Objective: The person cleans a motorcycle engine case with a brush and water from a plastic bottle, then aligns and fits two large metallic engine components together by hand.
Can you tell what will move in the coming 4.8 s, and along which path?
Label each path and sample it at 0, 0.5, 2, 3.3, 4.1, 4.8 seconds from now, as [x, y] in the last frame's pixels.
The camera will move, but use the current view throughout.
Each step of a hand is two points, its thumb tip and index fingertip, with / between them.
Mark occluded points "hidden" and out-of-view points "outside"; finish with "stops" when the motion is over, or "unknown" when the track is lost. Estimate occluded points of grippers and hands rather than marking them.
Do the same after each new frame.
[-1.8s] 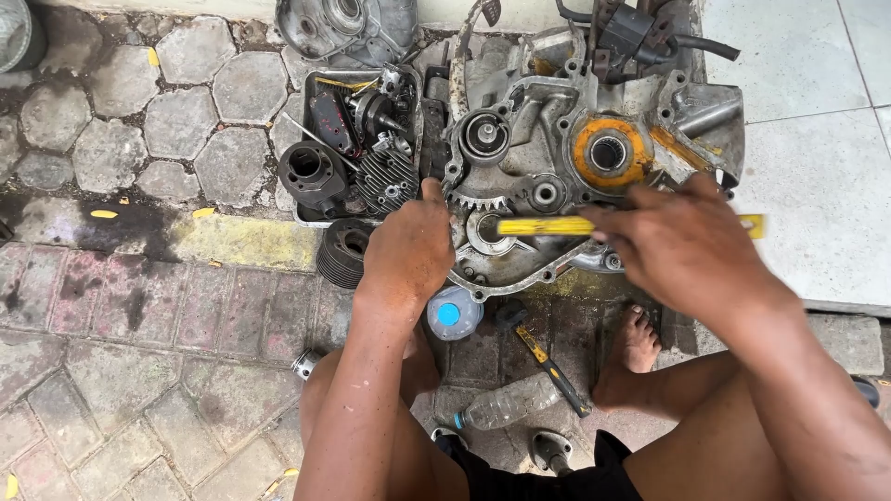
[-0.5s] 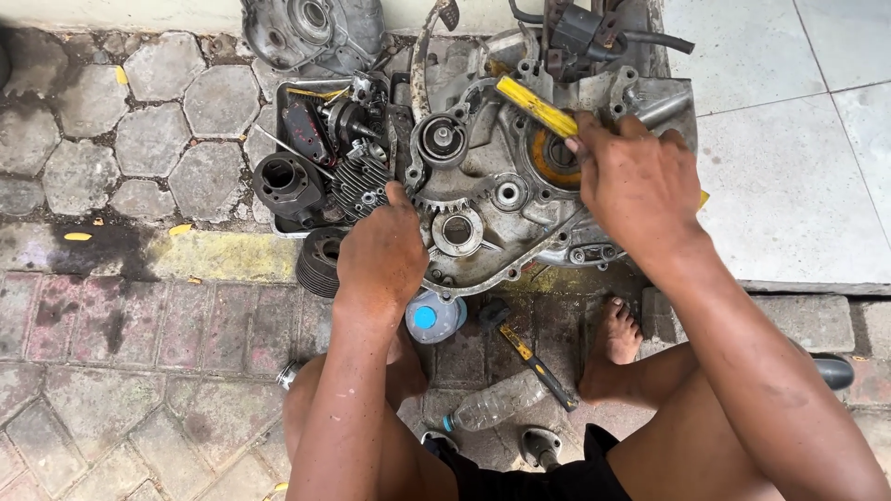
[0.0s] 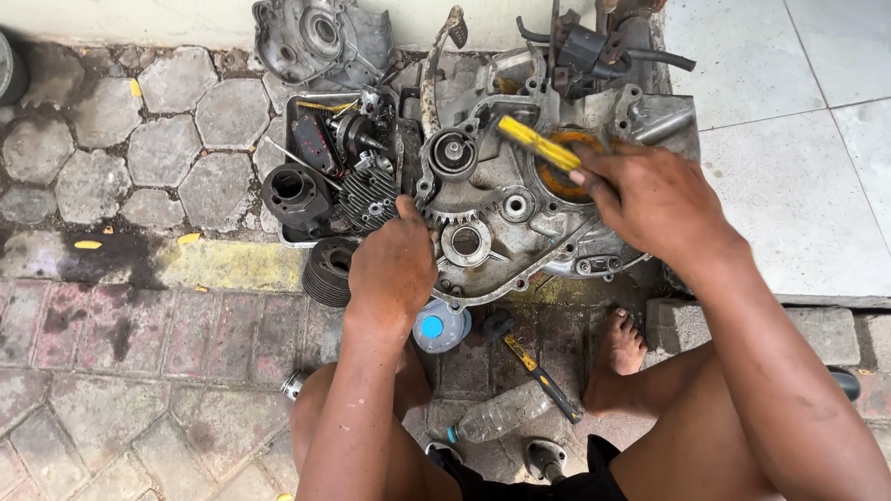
yellow-handled brush: [585, 171] [613, 137] [609, 158] [620, 198] [620, 195] [685, 187]
right hand: [594, 180]/[573, 157] [612, 147]/[614, 115] [608, 169]/[604, 131] [620, 207]/[624, 206] [614, 202]/[621, 207] [681, 196]/[707, 218]

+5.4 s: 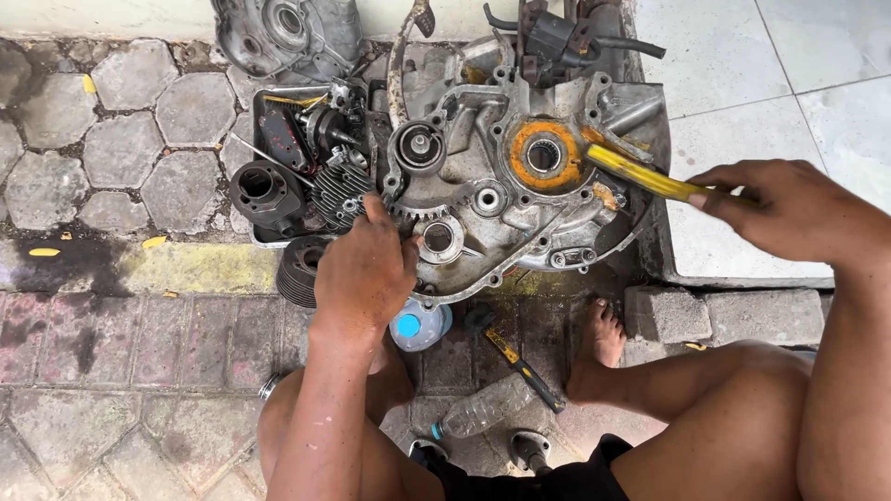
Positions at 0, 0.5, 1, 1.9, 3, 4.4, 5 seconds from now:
yellow-handled brush: [682, 191] [678, 186] [656, 176] [636, 178] [560, 131] [563, 166] [553, 160]
left hand: [417, 233]/[374, 201] [423, 230]/[383, 222] [424, 231]/[370, 193] [428, 231]/[378, 206] [429, 233]/[374, 195] [432, 230]/[369, 183] [436, 232]/[370, 190]
right hand: [694, 199]/[687, 191] [708, 185]/[753, 233] [686, 182]/[718, 217] [671, 238]/[660, 187] [557, 182]/[577, 173] [576, 216]/[572, 171] [582, 219]/[566, 189]

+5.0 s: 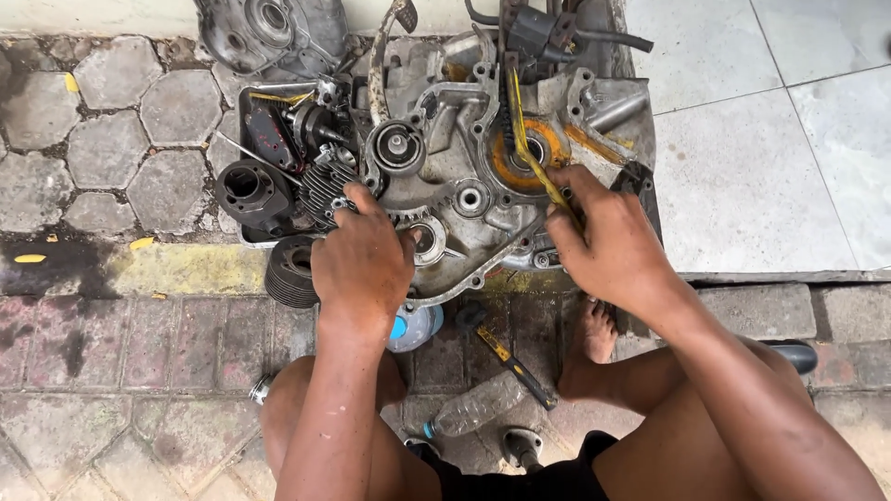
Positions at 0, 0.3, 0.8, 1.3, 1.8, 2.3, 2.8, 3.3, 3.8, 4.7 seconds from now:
yellow-handled brush: [530, 160] [536, 154] [539, 175] [552, 135] [555, 169] [613, 196] [632, 181] [626, 178] [610, 158] [511, 348]
left hand: [417, 232]/[349, 189] [421, 232]/[353, 187] [419, 233]/[350, 184] [418, 238]/[348, 185] [412, 240]/[347, 185] [414, 241]/[352, 189] [411, 245]/[348, 186] [412, 246]/[348, 185] [412, 243]/[347, 183] [413, 367]/[397, 322]
right hand: [559, 220]/[545, 189] [564, 208]/[555, 178] [574, 228]/[559, 195] [569, 194]/[564, 156] [579, 231]/[577, 179] [658, 262]/[629, 207] [692, 225]/[654, 183] [677, 212]/[643, 170] [660, 182]/[640, 151] [533, 365]/[535, 341]

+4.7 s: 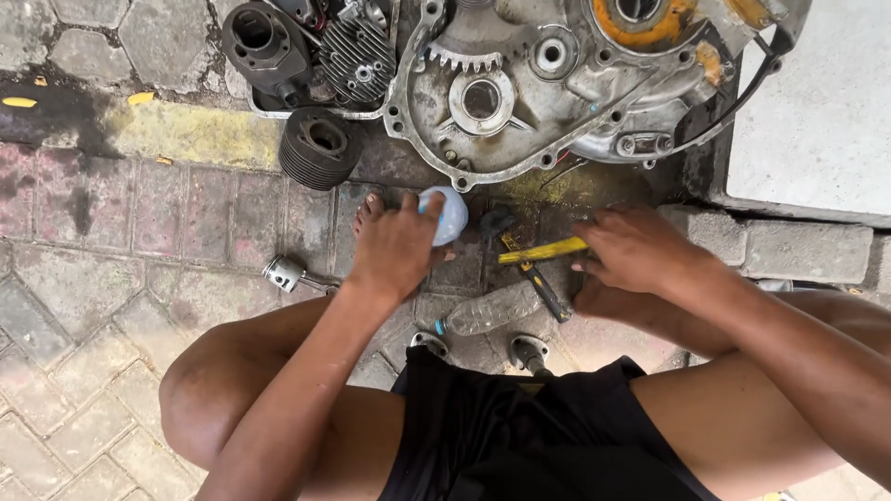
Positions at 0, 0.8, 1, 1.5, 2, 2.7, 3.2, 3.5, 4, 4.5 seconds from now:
yellow-handled brush: [568, 246] [560, 223] stops
large Club plastic water bottle with blue cap: [443, 217] [496, 272] [503, 269] [656, 271] outside outside outside outside outside outside
left hand: [449, 258]/[437, 208] [517, 275]/[510, 227] [526, 287]/[520, 260] outside/[407, 10] outside outside [663, 38]/outside [667, 100]/outside [669, 121]/[643, 29] [648, 130]/[633, 46]
right hand: [579, 271]/[584, 247] [522, 326]/[487, 243] [520, 322]/[490, 232] [809, 248]/[718, 201] outside outside outside outside outside outside

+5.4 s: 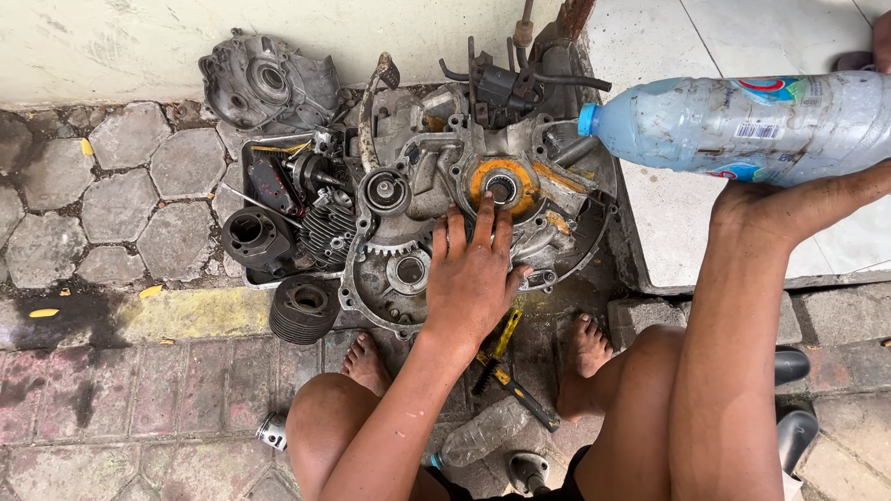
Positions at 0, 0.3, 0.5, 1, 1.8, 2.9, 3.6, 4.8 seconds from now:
large Club plastic water bottle with blue cap: [766, 128] [754, 127] [732, 123] [735, 134] [795, 140] [816, 162] [765, 158] [711, 145]
left hand: [527, 266]/[502, 216] [528, 269]/[502, 218] [527, 269]/[499, 213] [527, 270]/[502, 213] [535, 274]/[504, 211] [535, 278]/[505, 208] [525, 316]/[523, 237] [500, 309]/[465, 251]
right hand: outside/[881, 60] [875, 132]/[856, 63] [864, 132]/[853, 65] [885, 110]/[879, 38] outside outside outside [857, 115]/[837, 54]

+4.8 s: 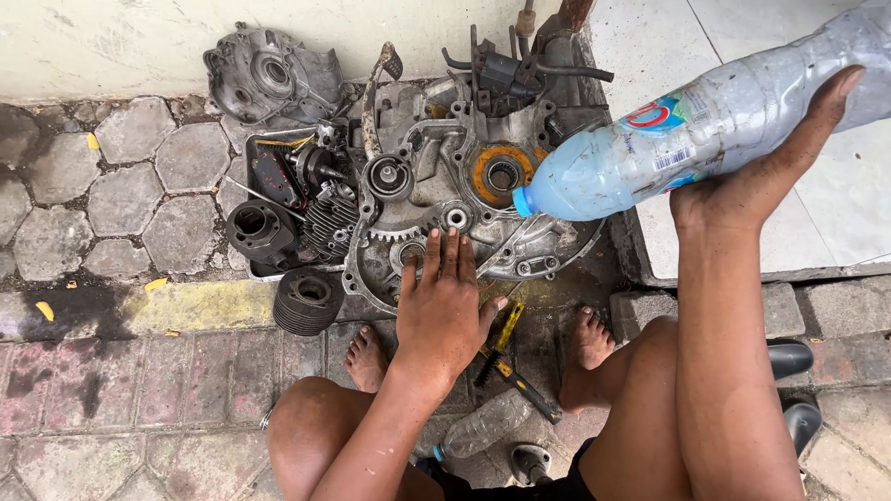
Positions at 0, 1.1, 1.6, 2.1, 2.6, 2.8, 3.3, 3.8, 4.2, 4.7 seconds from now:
large Club plastic water bottle with blue cap: [710, 128] [658, 112] [643, 103] [657, 100] [625, 109] [615, 112] [620, 115] [604, 122] [591, 128] [593, 124]
left hand: [500, 297]/[466, 239] [467, 260]/[425, 209] [468, 264]/[428, 207] [453, 267]/[417, 211] [433, 262]/[397, 222] [427, 260]/[395, 221] [416, 269]/[398, 234] [437, 295]/[406, 253] [379, 260]/[371, 251] [364, 260]/[355, 254]
right hand: [854, 92]/[836, 35] [790, 115]/[799, 59] [765, 104]/[778, 57] [771, 103]/[764, 49] [723, 94]/[694, 32] [718, 93]/[688, 32] [731, 93]/[705, 30] [701, 101]/[671, 42] [680, 115]/[645, 49] [686, 120]/[662, 55]

